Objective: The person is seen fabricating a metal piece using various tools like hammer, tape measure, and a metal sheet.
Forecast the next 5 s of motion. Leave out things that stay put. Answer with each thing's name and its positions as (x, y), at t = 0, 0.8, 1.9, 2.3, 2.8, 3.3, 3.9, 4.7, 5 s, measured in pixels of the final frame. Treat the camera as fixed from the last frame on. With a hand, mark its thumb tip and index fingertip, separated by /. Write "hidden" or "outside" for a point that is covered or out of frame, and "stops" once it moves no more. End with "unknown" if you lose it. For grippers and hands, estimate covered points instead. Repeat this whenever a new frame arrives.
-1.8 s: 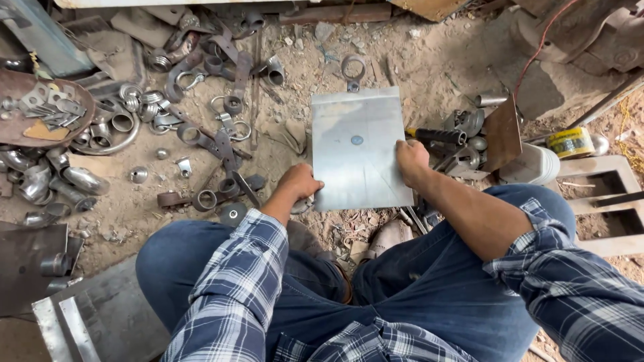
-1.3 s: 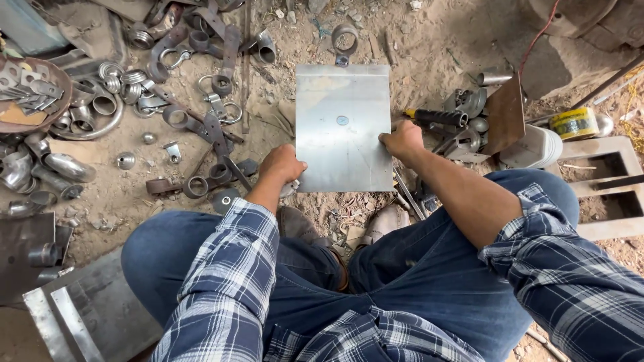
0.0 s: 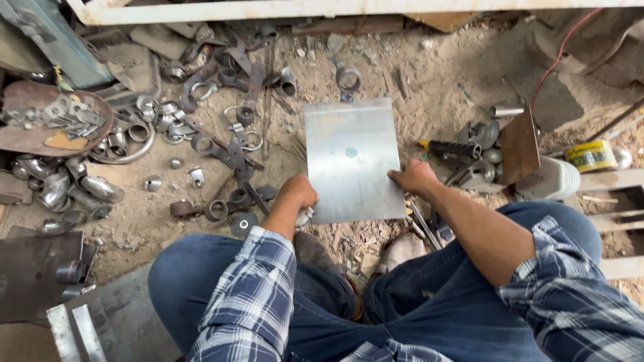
steel plate with welded ring bracket: (353, 160) (354, 160) (353, 163) (362, 161) (375, 124) (408, 118) (448, 116) stops
blue and silver tape measure: (304, 216) (306, 215) (307, 213) (310, 207) (382, 230) hidden hidden hidden hidden
left hand: (315, 198)/(306, 192) (310, 197)/(306, 192) (321, 187)/(308, 182) (331, 180)/(322, 183) (400, 174)/(394, 174) (441, 224)/(421, 177) (445, 246)/(440, 202) (433, 236)/(427, 228) (433, 238)/(427, 229)
right hand: (388, 172)/(402, 179) (389, 173)/(399, 180) (386, 172)/(395, 173) (394, 155)/(406, 166) (386, 161)/(386, 164) (397, 157)/(383, 156) (428, 119)/(404, 121) (426, 125)/(410, 122) (423, 126)/(411, 122)

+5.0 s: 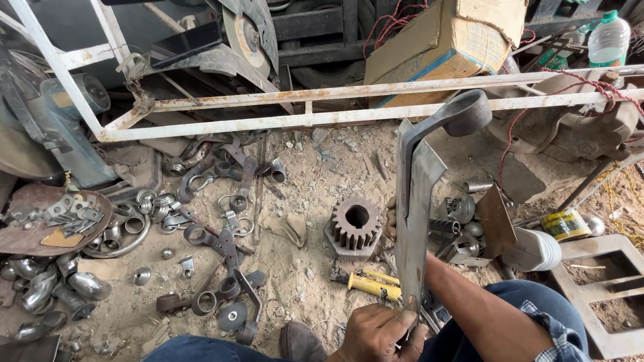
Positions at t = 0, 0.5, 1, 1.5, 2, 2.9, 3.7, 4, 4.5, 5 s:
left hand: (420, 327)/(413, 317) (420, 324)/(415, 314) (421, 326)/(413, 319) (422, 327)/(412, 320) (423, 327)/(413, 320) (423, 324)/(417, 302) (423, 326)/(417, 300) (422, 324)/(415, 304) (422, 323)/(414, 300) (422, 322)/(416, 297)

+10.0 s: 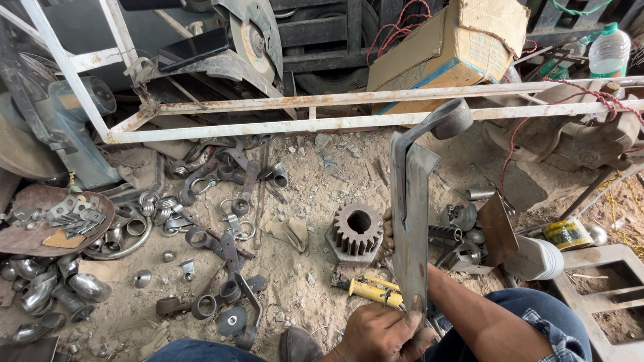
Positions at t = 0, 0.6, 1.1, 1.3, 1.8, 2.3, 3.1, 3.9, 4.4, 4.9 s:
steel plate with welded ring bracket: (413, 209) (413, 209) (409, 209) (408, 209) (407, 210) (407, 209) (405, 210) (405, 209) (403, 209) (398, 212)
left hand: (429, 330)/(420, 310) (430, 329)/(419, 313) (427, 328)/(418, 304) (426, 329)/(419, 302) (426, 329)/(418, 304) (425, 329)/(418, 303) (424, 327)/(416, 305) (423, 326)/(413, 310) (423, 329)/(411, 308) (407, 310)/(396, 297)

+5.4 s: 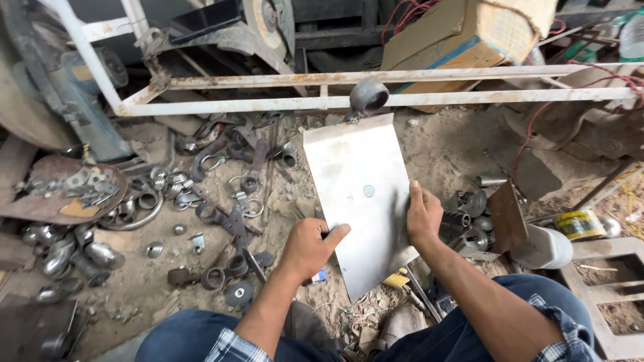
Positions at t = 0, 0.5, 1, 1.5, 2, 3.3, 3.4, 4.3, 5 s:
steel plate with welded ring bracket: (362, 199) (359, 202) (357, 204) (356, 201) (355, 198) (336, 232) (326, 230) outside outside
blue and silver tape measure: (317, 276) (324, 268) (325, 267) (322, 268) (321, 268) (321, 265) (307, 261) outside hidden
left hand: (348, 230)/(335, 246) (345, 220)/(337, 230) (340, 218)/(340, 224) (337, 217)/(333, 224) (335, 216)/(331, 227) (308, 217)/(310, 221) (287, 217)/(292, 220) outside outside
right hand: (416, 182)/(412, 204) (418, 185)/(408, 206) (417, 186)/(409, 213) (417, 183)/(414, 213) (421, 180)/(417, 210) (390, 202)/(384, 226) (400, 195)/(392, 215) (389, 209)/(386, 212) (402, 231)/(399, 220)

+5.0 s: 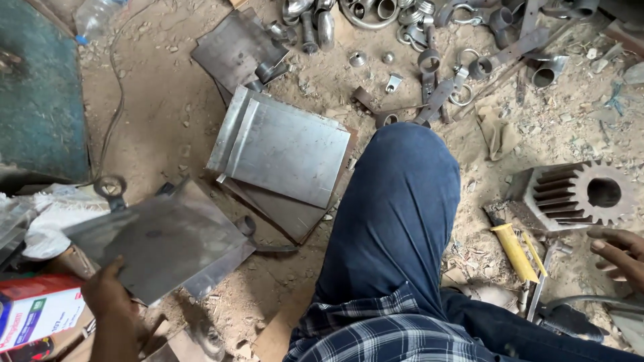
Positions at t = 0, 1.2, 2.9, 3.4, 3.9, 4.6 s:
steel plate with welded ring bracket: (156, 241) (191, 200) stops
left hand: (120, 259)/(121, 260) (225, 212)/(218, 227) unknown
right hand: (592, 244)/(595, 234) (569, 245)/(573, 238) (569, 252)/(571, 238) (570, 257)/(574, 240) (563, 252)/(568, 237) (563, 247)/(567, 235)

